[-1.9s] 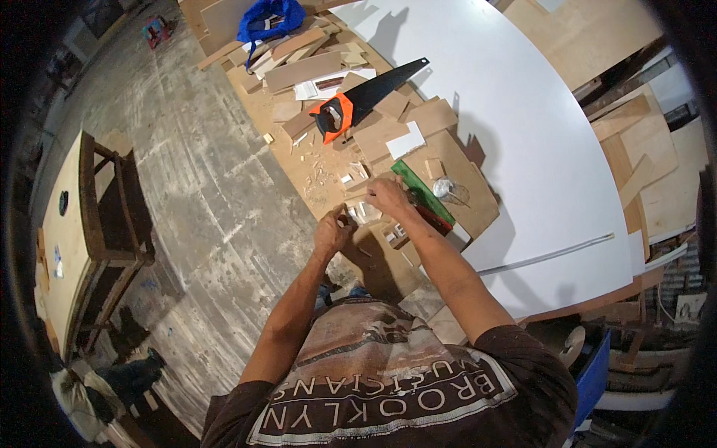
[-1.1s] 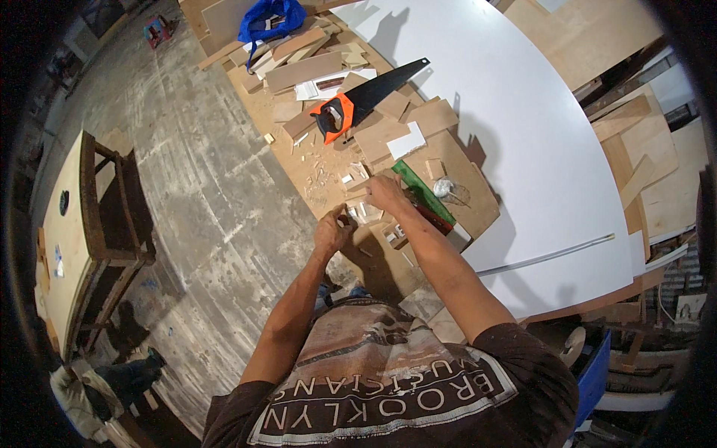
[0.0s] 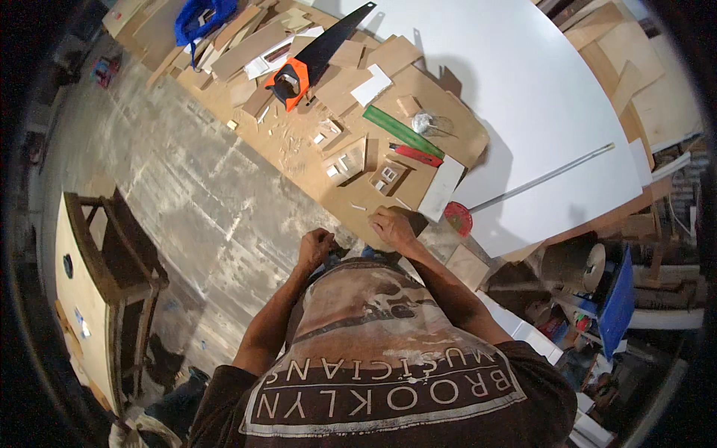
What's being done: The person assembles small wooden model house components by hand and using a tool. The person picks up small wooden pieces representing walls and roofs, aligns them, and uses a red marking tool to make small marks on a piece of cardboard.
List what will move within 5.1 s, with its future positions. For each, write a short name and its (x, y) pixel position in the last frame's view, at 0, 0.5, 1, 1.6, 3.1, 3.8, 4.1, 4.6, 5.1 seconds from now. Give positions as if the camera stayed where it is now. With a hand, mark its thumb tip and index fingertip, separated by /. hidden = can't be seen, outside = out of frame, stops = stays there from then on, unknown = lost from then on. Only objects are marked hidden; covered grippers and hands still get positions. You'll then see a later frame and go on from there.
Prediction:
thin wooden glue applicator stick: (440, 130) (440, 130) (440, 130) (440, 130) (421, 166) stops
small white wooden strip: hidden hidden (377, 197) (400, 190) (402, 174) stops
left hand: (331, 234)/(330, 239) (350, 218)/(349, 216) (377, 204)/(378, 198) (401, 197)/(400, 192) (405, 180)/(402, 168) (399, 184)/(394, 171) (399, 182)/(394, 169) (403, 185)/(398, 171) (403, 183)/(399, 169)
right hand: (372, 225)/(373, 219) (378, 226)/(375, 219) (383, 200)/(383, 199) (425, 168)/(427, 165) (443, 168)/(438, 160) (435, 175)/(430, 167) (435, 175)/(430, 167) (437, 174)/(430, 172) (438, 167)/(431, 167)

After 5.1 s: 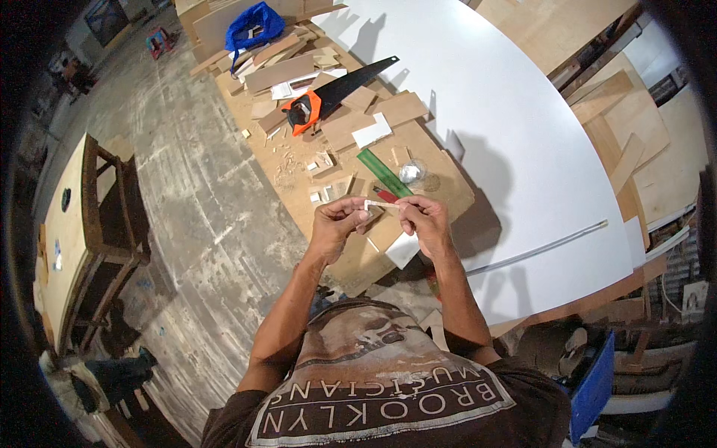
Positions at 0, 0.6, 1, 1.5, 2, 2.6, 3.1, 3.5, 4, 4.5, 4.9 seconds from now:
thin wooden glue applicator stick: (384, 205) (419, 173) (423, 180) stops
small white wooden strip: (365, 205) (344, 217) (328, 226) (314, 222) (333, 187) (328, 189) stops
left hand: (365, 212)/(366, 200) (344, 225)/(341, 217) (333, 237)/(331, 223) (325, 234)/(326, 217) (285, 244)/(280, 229) (257, 274)/(252, 266) (260, 273)/(253, 265) stops
right hand: (402, 206)/(396, 205) (420, 171)/(421, 175) (365, 205)/(361, 206) (333, 225)/(330, 222) (343, 190)/(341, 187) (341, 194)/(337, 185) (339, 194)/(333, 182) (339, 193)/(330, 182) (340, 195)/(330, 184) (341, 193)/(331, 180) (342, 193)/(341, 189)

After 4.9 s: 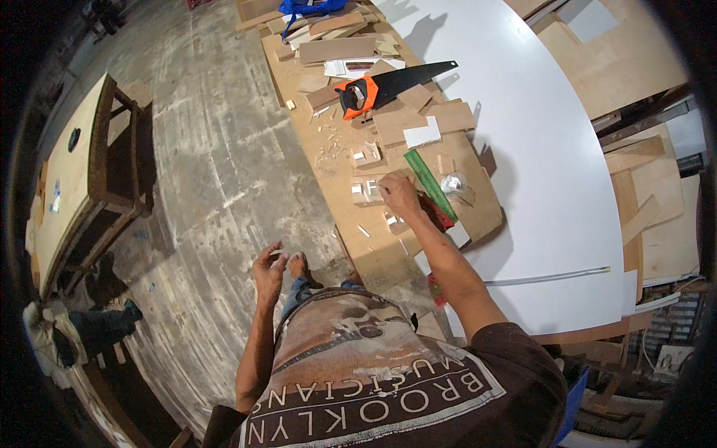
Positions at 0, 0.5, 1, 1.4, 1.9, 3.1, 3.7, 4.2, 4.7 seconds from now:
thin wooden glue applicator stick: (463, 193) (463, 193) (458, 186) (455, 189) (458, 184) (400, 230) (403, 233) (408, 236) (410, 232)
left hand: (286, 255)/(280, 243) (284, 258)/(278, 246) (311, 253)/(309, 249) (367, 253)/(364, 250) (367, 247)/(366, 243) (378, 237)/(378, 229) (383, 237)/(385, 229) (385, 238)/(388, 228) (389, 240)/(393, 227)
right hand: (382, 189)/(381, 185) (379, 195)/(378, 191) (454, 183)/(457, 176) (454, 190)/(455, 188) (461, 182)/(460, 183) (415, 241)/(418, 234) (423, 245)/(423, 237) (425, 248)/(426, 241) (434, 243)/(432, 240)

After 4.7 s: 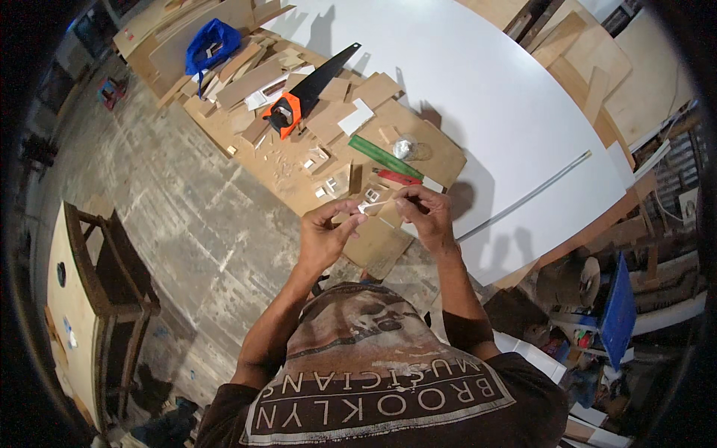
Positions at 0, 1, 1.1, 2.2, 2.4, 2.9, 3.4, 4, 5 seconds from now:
thin wooden glue applicator stick: (379, 203) (419, 155) stops
small white wooden strip: (361, 209) (336, 210) (337, 209) (340, 181) (333, 186) stops
left hand: (360, 217)/(358, 204) (340, 221)/(333, 207) (341, 219)/(333, 205) (289, 266)/(277, 252) (286, 292)/(272, 283) (286, 292)/(271, 284) (286, 291)/(271, 284) (284, 291)/(271, 284) (313, 251)/(311, 255)
right hand: (400, 200)/(397, 199) (353, 195)/(349, 198) (351, 199)/(346, 202) (343, 184)/(342, 180) (341, 186)/(339, 183) (341, 186)/(338, 181) (340, 187)/(336, 182) (345, 182)/(343, 179) (381, 229)/(381, 225)

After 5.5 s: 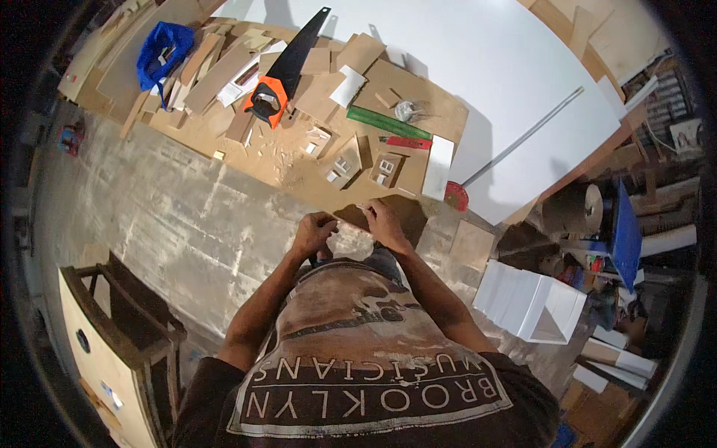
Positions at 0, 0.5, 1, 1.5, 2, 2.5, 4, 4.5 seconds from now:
thin wooden glue applicator stick: (420, 114) (420, 114) (420, 114) (420, 114) (411, 112) hidden (363, 167) (361, 164)
small white wooden strip: (360, 207) (367, 207) (377, 195) (347, 211) (314, 212) (343, 165) (349, 153) (344, 146)
left hand: (334, 224)/(334, 223) (362, 200)/(365, 200) (375, 202)/(372, 190) (361, 211)/(353, 198) (322, 215)/(317, 211) (334, 173)/(345, 153) (338, 161)/(363, 142) (334, 158)/(351, 133)
right hand: (365, 211)/(365, 206) (370, 209)/(371, 209) (380, 200)/(381, 203) (393, 161)/(393, 160) (409, 109)/(411, 109) (431, 158)/(429, 154) (381, 180)/(375, 178) (378, 176)/(369, 178)

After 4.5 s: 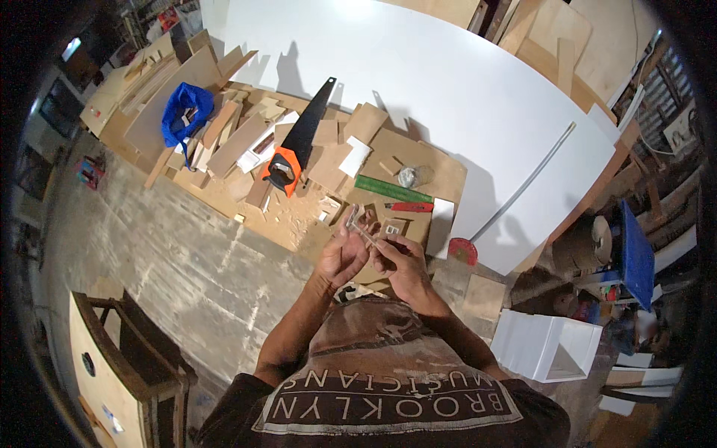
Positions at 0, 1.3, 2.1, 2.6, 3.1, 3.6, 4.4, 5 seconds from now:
thin wooden glue applicator stick: (364, 233) (354, 225) (363, 223) (369, 218) (421, 175) stops
small white wooden strip: (351, 216) (337, 215) (342, 223) (347, 222) (352, 252) (351, 247) (360, 222) (360, 224)
left hand: (342, 227)/(357, 204) (323, 223)/(349, 206) (334, 232)/(348, 208) (338, 233)/(350, 213) (358, 261)/(347, 249) (354, 254)/(341, 243) (341, 272)/(326, 256) (337, 276)/(322, 262)
right hand: (380, 242)/(373, 244) (369, 235)/(363, 237) (381, 228)/(376, 228) (388, 224)/(381, 229) (420, 169)/(422, 170) (356, 247)/(356, 241) (364, 222)/(365, 222) (362, 223)/(362, 224)

